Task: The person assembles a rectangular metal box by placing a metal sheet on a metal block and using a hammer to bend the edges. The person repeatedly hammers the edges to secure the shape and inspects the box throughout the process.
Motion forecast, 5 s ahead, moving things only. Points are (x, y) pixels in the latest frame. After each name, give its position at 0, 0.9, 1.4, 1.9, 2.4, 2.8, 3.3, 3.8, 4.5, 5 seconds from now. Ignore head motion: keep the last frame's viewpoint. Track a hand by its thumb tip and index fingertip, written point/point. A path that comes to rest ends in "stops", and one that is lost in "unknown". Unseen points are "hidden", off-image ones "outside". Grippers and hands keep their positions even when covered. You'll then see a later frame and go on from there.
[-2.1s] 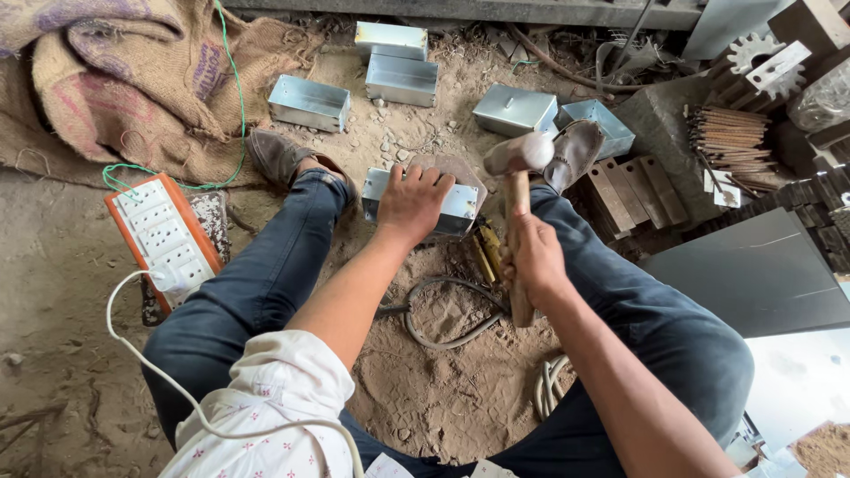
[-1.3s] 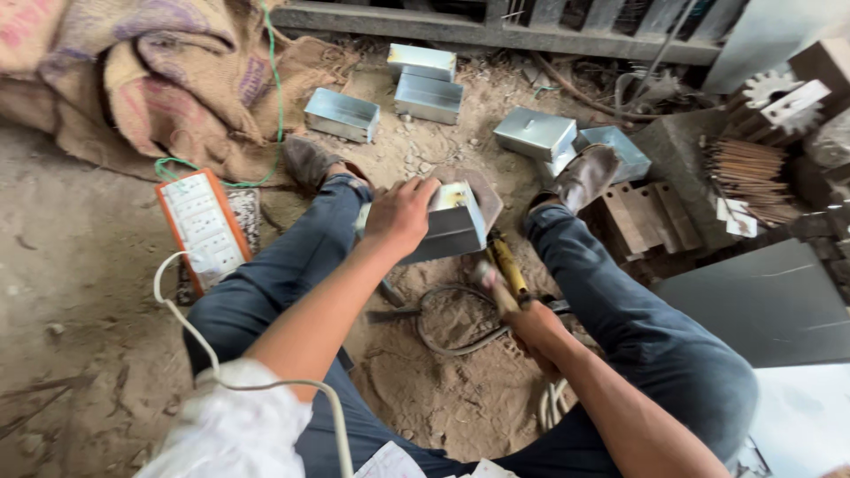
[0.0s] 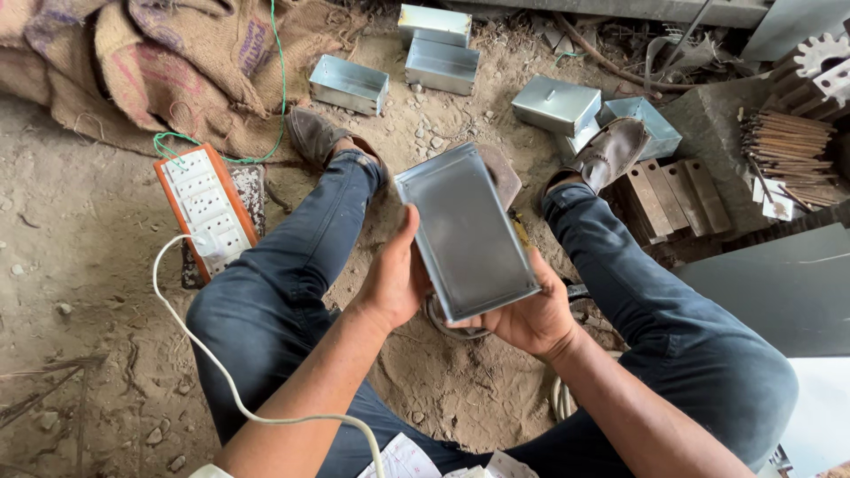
rectangular sheet-metal box: (466, 234) (486, 229) (496, 233) (486, 243) (478, 236) (449, 168) (463, 144) stops
hammer with wooden handle: (514, 332) (514, 332) (514, 332) (514, 332) (514, 332) (511, 331) (508, 319) (526, 171) (465, 192) (485, 202)
left hand: (408, 210)/(441, 202) (433, 218)/(431, 207) (448, 276)/(479, 214) (449, 266)/(485, 217) (450, 260)/(451, 216) (467, 204)/(450, 203) (482, 185)/(477, 179) (488, 184)/(485, 183) (490, 186)/(484, 183) (490, 186)/(476, 190)
right hand: (539, 243)/(464, 246) (556, 233)/(478, 229) (585, 226)/(498, 235) (561, 224)/(485, 251) (554, 236)/(477, 266) (501, 353)/(487, 321) (495, 316)/(496, 325) (548, 182)/(535, 210) (503, 189)/(502, 216) (514, 190)/(505, 209)

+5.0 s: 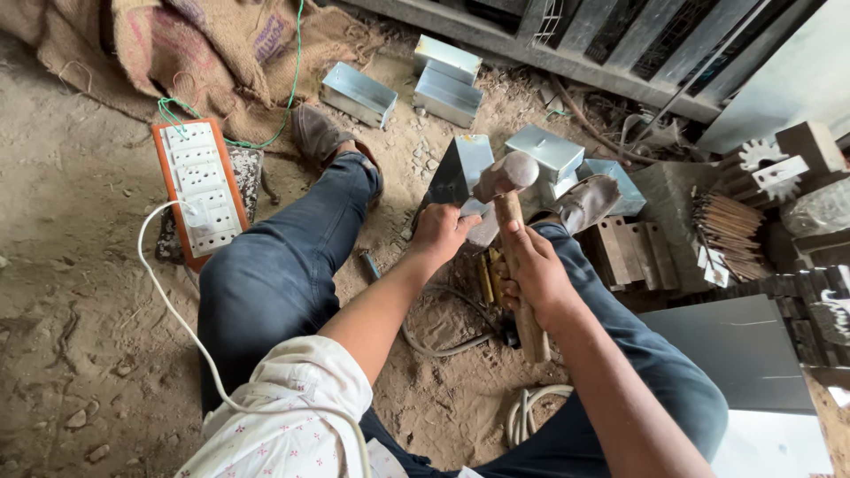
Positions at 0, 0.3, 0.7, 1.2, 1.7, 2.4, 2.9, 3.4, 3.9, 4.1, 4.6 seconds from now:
rectangular sheet-metal box: (461, 173) (462, 166) (459, 174) (459, 172) (455, 182) (468, 178) (463, 178) (463, 179) (458, 182) (450, 187) (448, 192)
hammer with wooden handle: (513, 228) (524, 277) (520, 302) (492, 271) (458, 301) (565, 237) (528, 203) (544, 215) (566, 188) (594, 171) (617, 178)
left hand: (480, 217)/(465, 219) (478, 211)/(462, 208) (476, 217)/(457, 212) (473, 218)/(458, 219) (480, 215)/(468, 222) (488, 215)/(471, 223) (490, 216)/(473, 236) (487, 215)/(470, 230) (477, 220)/(471, 234) (450, 224)/(447, 229) (434, 186)/(434, 209)
right hand: (513, 224)/(500, 240) (512, 209)/(499, 235) (516, 210)/(503, 238) (507, 208)/(493, 235) (499, 215)/(485, 247) (568, 215)/(543, 246) (529, 225)/(512, 261) (527, 233)/(511, 262) (527, 221)/(513, 251) (540, 215)/(526, 242) (552, 243)/(543, 271)

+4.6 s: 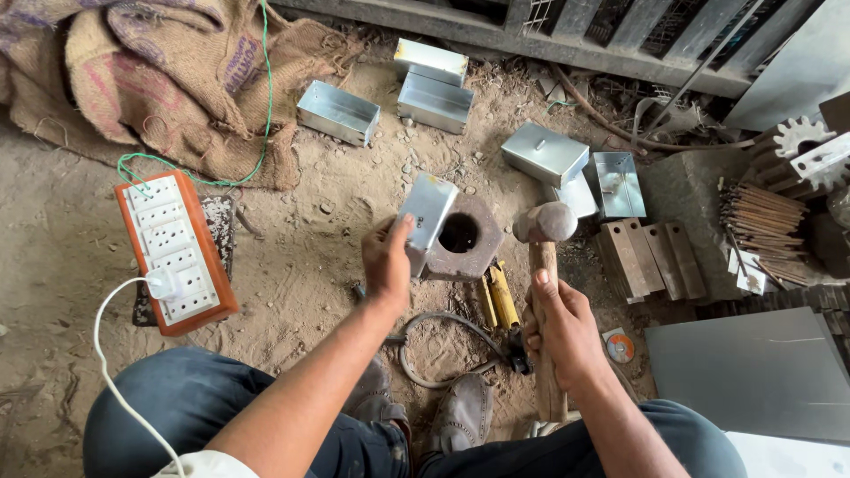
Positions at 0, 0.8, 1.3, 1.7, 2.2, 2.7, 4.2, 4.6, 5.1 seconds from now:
rectangular sheet-metal box: (425, 220) (445, 255) (455, 257) (454, 258) (451, 253) (451, 211) (457, 209) (452, 208) (459, 199)
hammer with wooden handle: (545, 279) (523, 315) (536, 297) (534, 294) (535, 305) (552, 301) (519, 304) (497, 302) (498, 303)
left hand: (409, 217)/(412, 240) (425, 220)/(427, 247) (433, 223)/(428, 252) (434, 226)/(427, 255) (444, 231)/(430, 253) (429, 221)/(427, 222) (464, 269)/(460, 274) (465, 268)/(460, 275) (462, 271)/(455, 283)
right hand: (541, 273)/(535, 303) (530, 301)/(510, 338) (542, 283)/(522, 314) (541, 277)/(519, 311) (544, 278)/(520, 316) (560, 262)/(541, 304) (508, 284)/(510, 319) (486, 290)/(494, 318) (479, 294)/(492, 321)

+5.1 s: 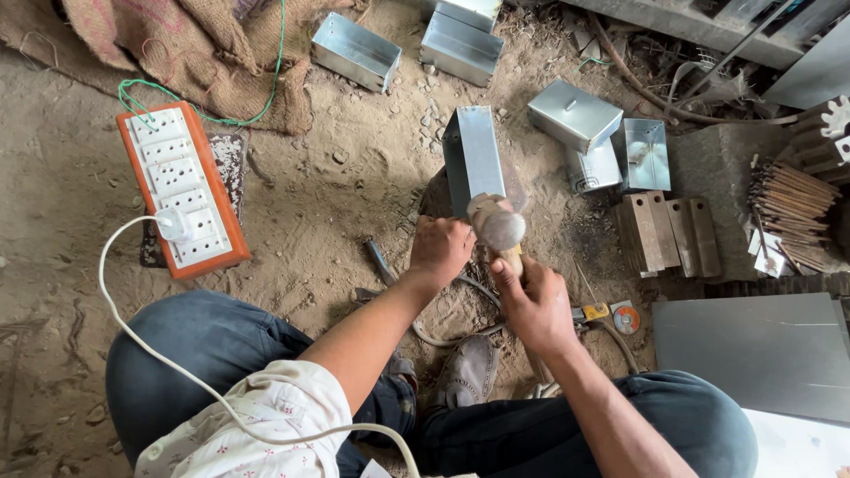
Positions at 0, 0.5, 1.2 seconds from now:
rectangular sheet-metal box: (473, 159) (469, 163) (455, 222)
hammer with wooden handle: (511, 272) (544, 259) (547, 259)
left hand: (473, 237)/(464, 248) (485, 215)/(452, 230) (456, 174)/(426, 203)
right hand: (492, 262)/(504, 290) (537, 240)/(528, 271) (547, 236)/(535, 269)

